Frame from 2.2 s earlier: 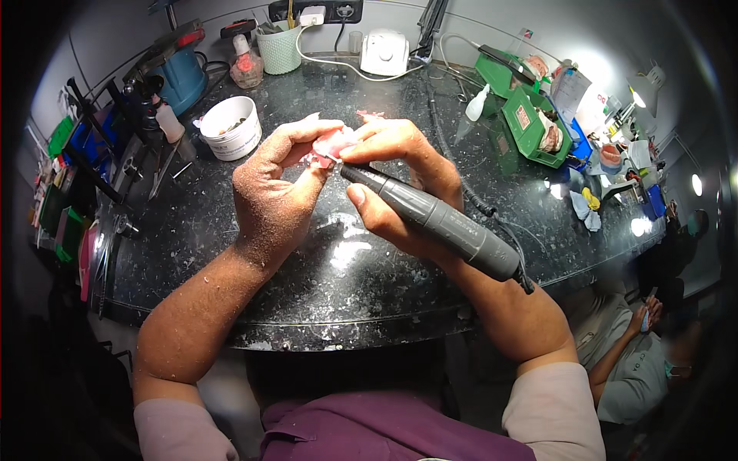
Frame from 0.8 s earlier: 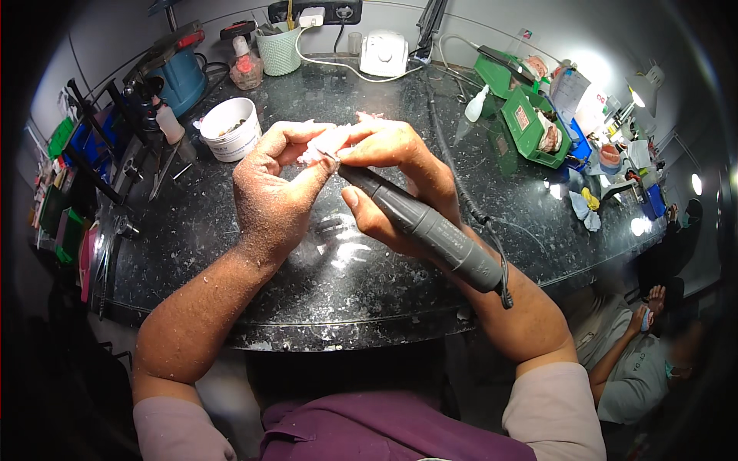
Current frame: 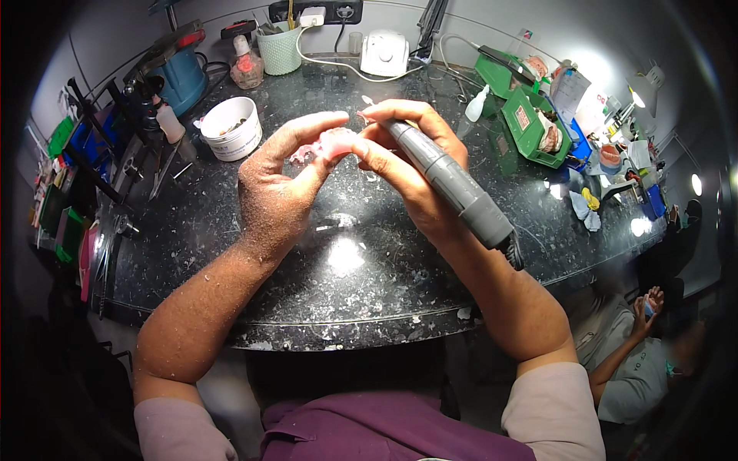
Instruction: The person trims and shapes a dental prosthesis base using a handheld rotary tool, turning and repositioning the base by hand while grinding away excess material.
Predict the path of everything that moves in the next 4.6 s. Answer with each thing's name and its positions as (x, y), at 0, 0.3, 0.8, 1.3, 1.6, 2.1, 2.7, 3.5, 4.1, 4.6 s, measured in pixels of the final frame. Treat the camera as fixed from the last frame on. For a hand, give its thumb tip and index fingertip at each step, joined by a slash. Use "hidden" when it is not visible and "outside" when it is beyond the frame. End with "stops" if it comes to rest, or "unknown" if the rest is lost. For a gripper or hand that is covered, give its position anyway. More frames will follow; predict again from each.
gray handheld rotary tool: (450, 182) (446, 183) (467, 196) (436, 199) (434, 199) (434, 199) (426, 194) (440, 189) (436, 200) (426, 207)
pink denture base: (329, 144) (358, 122) (349, 123) (346, 128) (346, 129) (346, 129) (358, 125) (351, 130) (342, 127) (342, 129)
left hand: (343, 150)/(332, 117) (342, 144)/(349, 129) (338, 145)/(335, 121) (337, 145)/(331, 133) (339, 146)/(333, 138) (339, 149)/(333, 138) (358, 166)/(355, 144) (332, 138)/(343, 126) (336, 135)/(340, 133) (331, 138)/(340, 142)
right hand: (364, 145)/(371, 115) (380, 131)/(395, 98) (389, 139)/(393, 100) (367, 155)/(382, 120) (374, 153)/(377, 124) (367, 158)/(378, 123) (363, 143)/(384, 105) (369, 143)/(378, 110) (368, 153)/(379, 114) (365, 166)/(366, 140)

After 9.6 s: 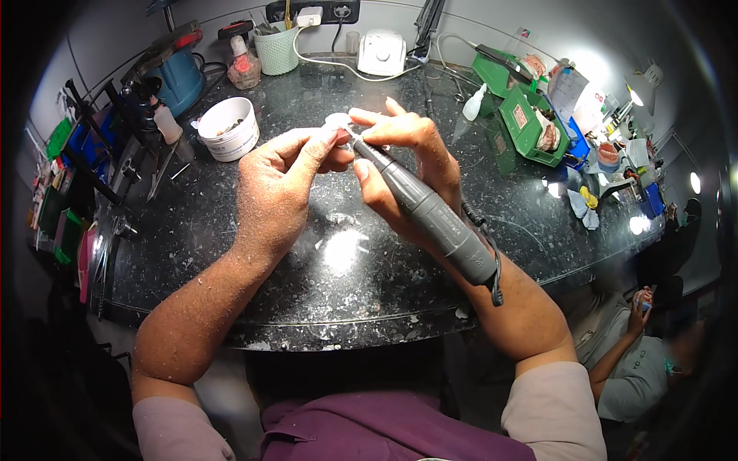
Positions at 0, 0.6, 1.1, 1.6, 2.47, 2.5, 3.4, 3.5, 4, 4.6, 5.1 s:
gray handheld rotary tool: (427, 210) (418, 214) (421, 212) (425, 214) (434, 212) (434, 213) (426, 208) (426, 212) (450, 169) (450, 160) (463, 147)
pink denture base: (339, 124) (341, 127) (342, 123) (339, 119) (338, 121) (339, 121) (338, 124) (340, 123) (351, 126) (359, 124) (319, 125)
left hand: (332, 134)/(342, 132) (326, 132)/(350, 133) (328, 131)/(348, 126) (330, 129)/(342, 119) (328, 129)/(342, 120) (328, 129)/(342, 121) (323, 130)/(348, 126) (320, 131)/(347, 128) (324, 133)/(356, 136) (321, 134)/(341, 128) (313, 120)/(319, 106)
right hand: (361, 167)/(367, 133) (359, 168)/(364, 134) (361, 168)/(363, 136) (361, 173)/(364, 139) (372, 167)/(380, 134) (372, 168)/(380, 133) (368, 162)/(374, 130) (367, 162)/(375, 130) (376, 126)/(386, 99) (382, 124)/(389, 102) (399, 105)/(400, 90)

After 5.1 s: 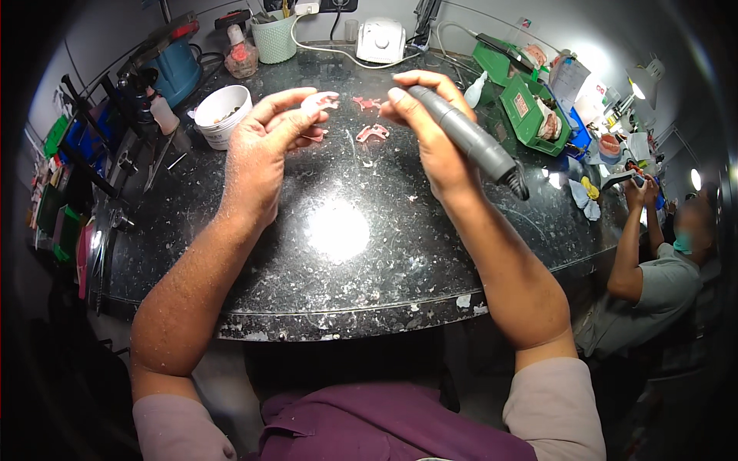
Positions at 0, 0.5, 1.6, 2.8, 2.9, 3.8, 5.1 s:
gray handheld rotary tool: (464, 133) (433, 142) (394, 140) (422, 173) (421, 174) (418, 178) (405, 187)
pink denture base: (316, 111) (309, 133) (310, 121) (324, 114) stops
left hand: (310, 106)/(316, 92) (310, 106)/(318, 102) (314, 117)/(321, 109) (318, 119)/(321, 107) (328, 123)/(325, 108) (326, 122)/(321, 114) (325, 132)/(316, 119)
right hand: (397, 90)/(399, 75) (369, 113)/(364, 103) (366, 123)/(382, 99) (357, 134)/(372, 106) (357, 137)/(370, 107) (364, 137)/(368, 110) (353, 149)/(354, 120)

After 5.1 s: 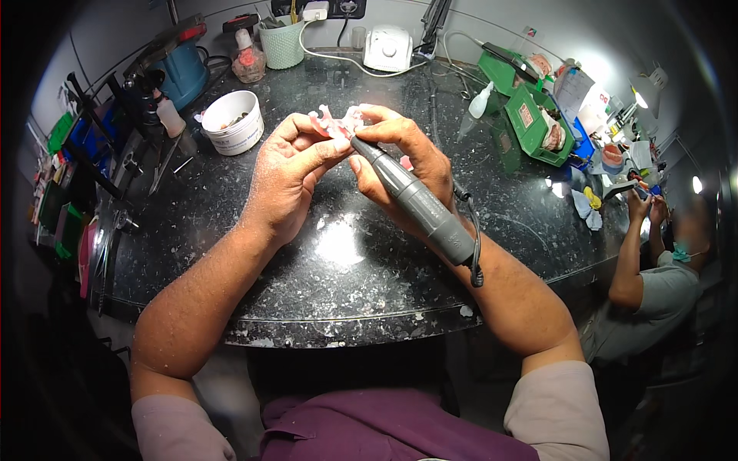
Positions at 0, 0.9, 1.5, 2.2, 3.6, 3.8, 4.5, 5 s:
gray handheld rotary tool: (414, 198) (419, 194) (413, 197) (410, 199) (445, 169) (441, 172) (420, 188) (416, 192)
pink denture base: (334, 126) (334, 121) (330, 119) (330, 121) (366, 132) (367, 140) (352, 114) (355, 116)
left hand: (336, 140)/(326, 127) (332, 130)/(338, 121) (324, 126)/(330, 121) (327, 131)/(330, 120) (343, 131)/(343, 119) (350, 142)/(348, 134) (332, 132)/(330, 126) (337, 134)/(335, 127)
right hand: (363, 158)/(365, 130) (366, 155)/(368, 127) (360, 161)/(362, 130) (362, 162)/(362, 131) (382, 126)/(394, 97) (376, 127)/(387, 96) (367, 149)/(370, 119) (364, 151)/(370, 123)

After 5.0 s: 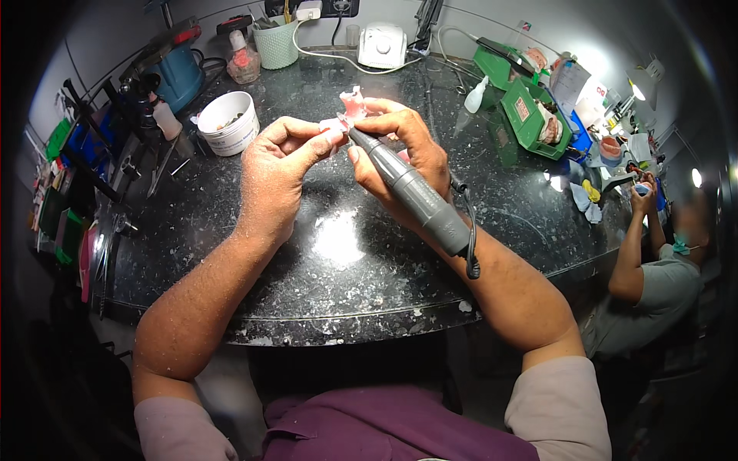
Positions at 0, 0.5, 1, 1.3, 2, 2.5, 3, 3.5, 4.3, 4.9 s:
right hand: (358, 148)/(363, 120) (360, 151)/(365, 122) (353, 158)/(357, 127) (356, 154)/(360, 124) (348, 166)/(352, 129) (347, 165)/(350, 133) (349, 164)/(356, 127) (354, 158)/(358, 126) (361, 154)/(360, 120) (360, 156)/(361, 120)

